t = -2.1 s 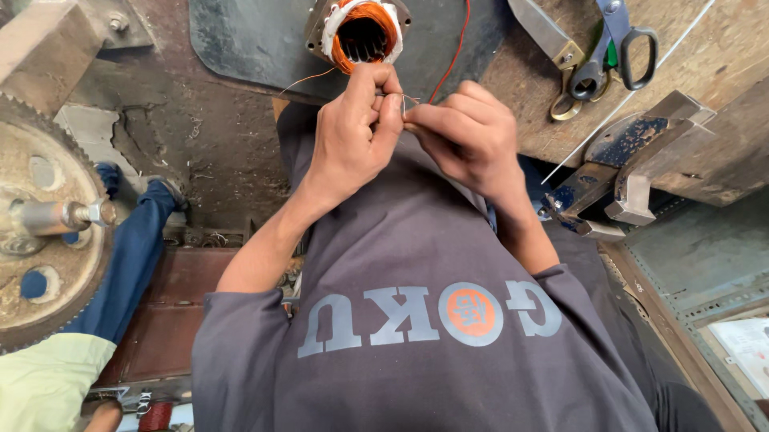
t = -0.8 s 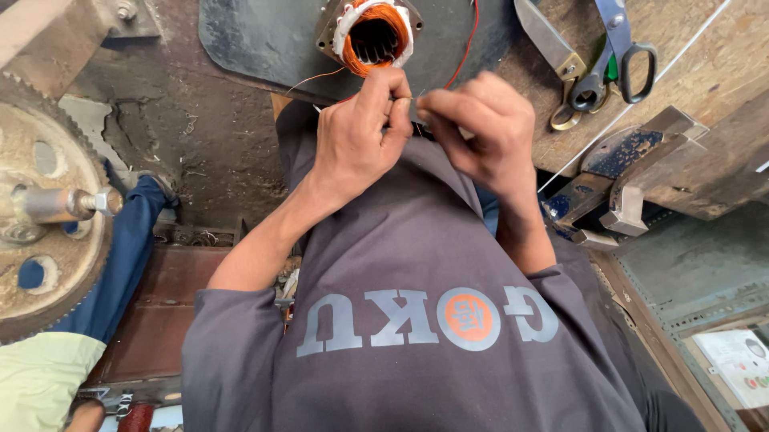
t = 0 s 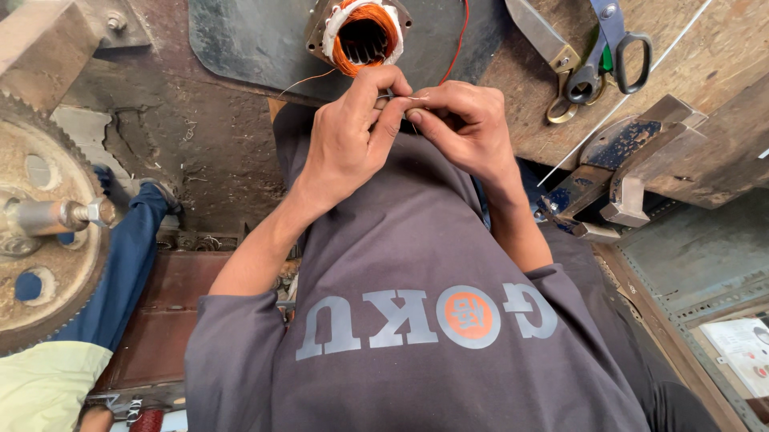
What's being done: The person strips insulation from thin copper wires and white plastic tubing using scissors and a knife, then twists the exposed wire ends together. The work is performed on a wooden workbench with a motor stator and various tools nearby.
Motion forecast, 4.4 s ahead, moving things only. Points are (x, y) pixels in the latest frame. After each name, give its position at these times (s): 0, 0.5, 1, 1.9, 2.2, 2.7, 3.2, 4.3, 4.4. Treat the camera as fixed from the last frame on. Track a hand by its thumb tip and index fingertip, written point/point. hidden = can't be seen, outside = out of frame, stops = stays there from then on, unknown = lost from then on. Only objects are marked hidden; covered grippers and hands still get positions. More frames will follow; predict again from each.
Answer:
right hand: (417, 121)/(417, 108) (403, 110)/(402, 98) (406, 94)/(410, 85) (407, 114)/(403, 98) (410, 115)/(407, 101) (411, 108)/(415, 97) (412, 86)/(416, 78) (433, 90)/(418, 92) (443, 88)/(442, 58)

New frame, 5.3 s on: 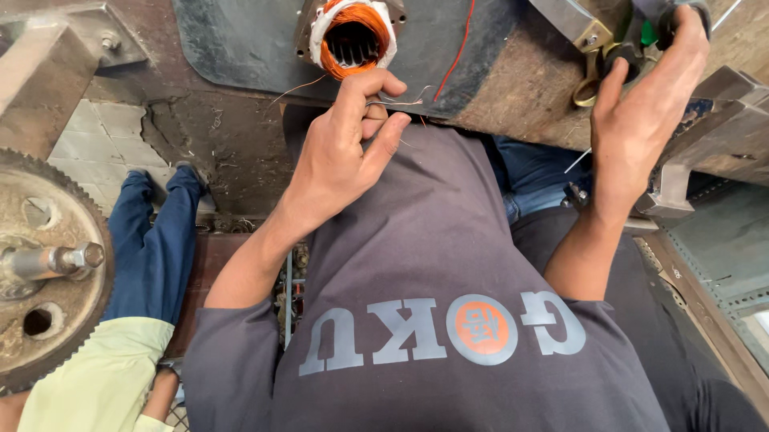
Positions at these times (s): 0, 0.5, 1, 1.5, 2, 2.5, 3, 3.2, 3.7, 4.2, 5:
black-handled steel scissors: (651, 24) (651, 14) (470, 177) (436, 125) (441, 113) outside (610, 32) stops
thin black lead wire: (387, 101) (380, 101) (359, 101) (355, 102) (368, 104) (354, 117) (394, 177) (423, 145) (449, 144) (454, 133) (461, 82)
short white insulating sleeve: hidden hidden hidden hidden hidden hidden (405, 189) (455, 162) (476, 157) (482, 126) (491, 88)
left hand: (399, 119)/(389, 84) (394, 110)/(387, 91) (382, 102)/(373, 94) (385, 117)/(368, 95) (389, 110)/(377, 94) (370, 121)/(378, 108) (357, 114)/(379, 115) (394, 153)/(387, 115) (431, 125)/(441, 91) (437, 129)/(453, 106) (420, 98)/(445, 64)
right hand: (619, 81)/(678, 27) (626, 89)/(672, 38) (458, 234)/(469, 185) (404, 183)/(445, 135) (410, 164)/(447, 133) (566, 71)/(677, 23) (423, 207)/(428, 154) (433, 160)/(429, 146) (476, 158)/(477, 148) (490, 130)/(483, 126) (494, 100)/(509, 77)

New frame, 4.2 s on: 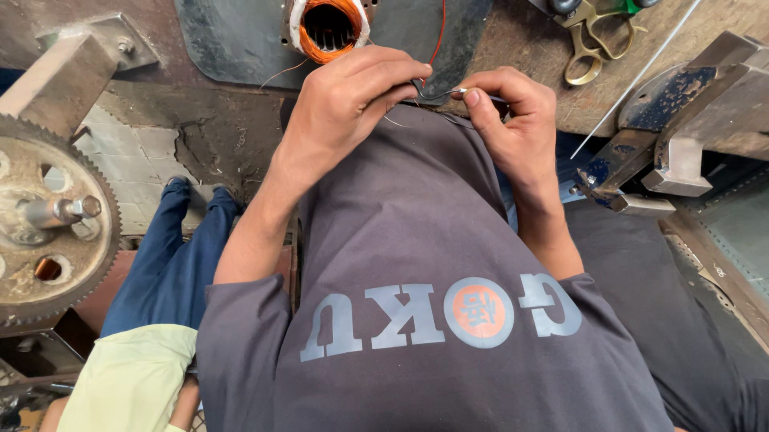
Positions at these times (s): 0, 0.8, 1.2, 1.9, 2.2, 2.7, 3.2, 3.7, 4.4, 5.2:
thin black lead wire: (433, 97) (434, 46) (424, 43) (417, 40) (414, 38) (410, 38) (412, 27) (410, 35) (462, 35) (453, 68)
short white insulating sleeve: (463, 91) (469, 81) (452, 90) (434, 95) (431, 94) (420, 96) (436, 85) (432, 88) (440, 85) (371, 42)
left hand: (414, 93)/(423, 65) (397, 66)/(412, 26) (400, 67)/(408, 33) (398, 52)/(402, 35) (405, 45)/(402, 34) (405, 48)/(403, 31) (397, 34)/(392, 14) (403, 34)/(396, 17) (396, 41)/(395, 24) (405, 153)/(450, 131)
right hand: (470, 93)/(465, 92) (471, 63)/(480, 37) (451, 59)/(451, 33) (433, 54)/(434, 25) (433, 49)/(435, 24) (421, 48)/(417, 18) (434, 39)/(440, 20) (424, 47)/(434, 24) (426, 64)/(438, 14) (497, 110)/(494, 94)

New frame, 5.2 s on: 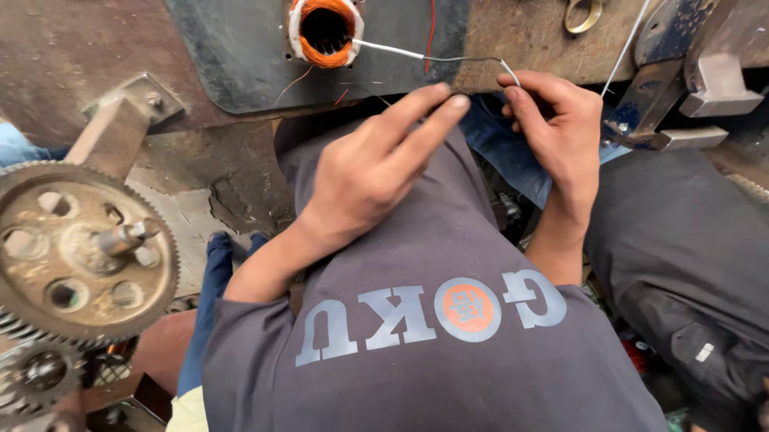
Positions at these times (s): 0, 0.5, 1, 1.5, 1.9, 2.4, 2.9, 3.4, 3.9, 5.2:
thin black lead wire: (463, 59) (445, 126) (504, 117) (409, 171) (325, 194) (276, 174) (272, 156) (295, 56) (308, 56) (301, 54)
short white insulating sleeve: (511, 73) (513, 160) (469, 87) (424, 133) (364, 135) (300, 136) (288, 104) (292, 71) (301, 70) (295, 66)
thin copper winding wire: (293, 83) (293, 83) (293, 83) (293, 83) (293, 83) (308, 94) (290, 110) (283, 107) (296, 106) (290, 96)
left hand: (425, 131)/(463, 94) (454, 180)/(477, 162) (457, 173)/(460, 139) (385, 209)/(393, 188) (276, 180)/(272, 169) (231, 124)/(233, 119) (252, 108)/(266, 107) (256, 103)/(263, 99) (263, 102)/(267, 92) (268, 94)/(265, 81)
right hand: (511, 90)/(506, 76) (590, 102)/(590, 89) (565, 135)/(567, 117) (419, 177)/(400, 175) (279, 101)/(246, 89) (335, 119)/(340, 113) (412, 104)/(440, 83) (276, 118)/(284, 88) (294, 104)/(292, 96) (289, 89)/(293, 92)

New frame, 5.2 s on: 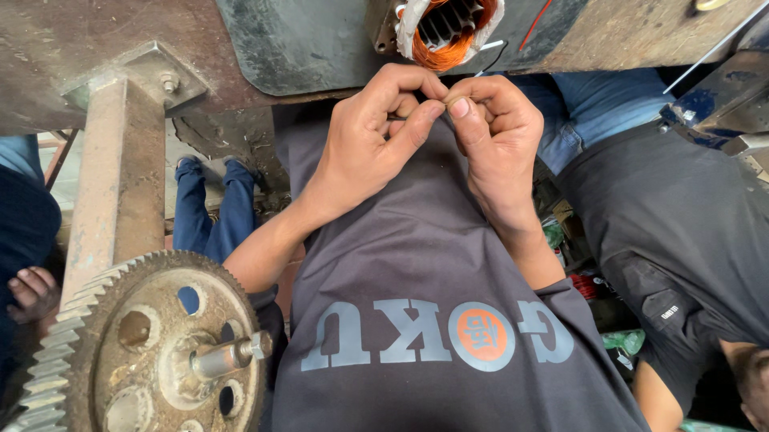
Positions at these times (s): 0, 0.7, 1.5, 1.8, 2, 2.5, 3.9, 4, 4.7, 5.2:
thin black lead wire: (494, 61) (487, 65) (420, 111) (486, 66) (422, 109) (418, 113) (490, 81) (482, 86) (402, 108) (408, 114)
short white insulating sleeve: (478, 74) (459, 86) (437, 101) (451, 90) (437, 98) (433, 101) (448, 95) (443, 100) (421, 95) (421, 109)
thin copper winding wire: (445, 102) (448, 104) (440, 70) (445, 96) (447, 58) (447, 50) (448, 94) (444, 86) (435, 59) (429, 64)
left hand: (434, 108)/(433, 87) (431, 109)/(432, 92) (417, 103)/(414, 93) (424, 97)/(422, 86) (417, 105)/(415, 94) (417, 96)/(421, 94) (422, 91)/(417, 81) (417, 94)/(411, 80) (403, 90)/(404, 86) (407, 99)/(398, 87)
right hand: (456, 101)/(452, 99) (459, 104)/(454, 100) (455, 79)/(462, 70) (422, 131)/(429, 120) (456, 85)/(452, 74) (443, 86)/(447, 76) (428, 134)/(434, 122) (427, 117)/(431, 108) (416, 76)/(424, 62) (433, 90)/(436, 75)

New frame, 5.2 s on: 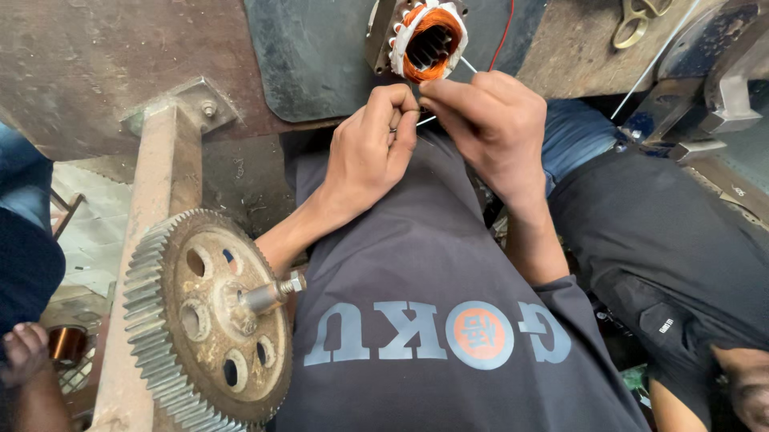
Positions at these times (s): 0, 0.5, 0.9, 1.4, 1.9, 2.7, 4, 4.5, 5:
thin black lead wire: (416, 125) (441, 117) (442, 119) (424, 118) (440, 119) (437, 128) (445, 121) (513, 75) (420, 130)
short white insulating sleeve: (425, 121) (438, 113) (441, 115) (445, 116) (448, 117) (449, 124) (456, 118) (438, 130) (435, 124)
thin copper winding wire: (421, 106) (439, 106) (440, 110) (429, 114) (445, 100) (442, 101) (461, 91) (451, 84) (439, 79)
left hand: (413, 115)/(407, 104) (416, 122)/(430, 98) (426, 123)/(428, 107) (416, 118)/(418, 106) (433, 115)/(433, 101) (429, 117)/(435, 103) (449, 94)/(450, 81) (440, 84)/(437, 75) (432, 79)/(434, 55)
right hand: (434, 104)/(437, 90) (450, 102)/(452, 96) (456, 106)/(457, 101) (439, 111)/(445, 101) (459, 99)/(465, 91) (450, 106)/(457, 92) (461, 113)/(471, 98) (451, 125)/(454, 106) (450, 99)/(460, 83)

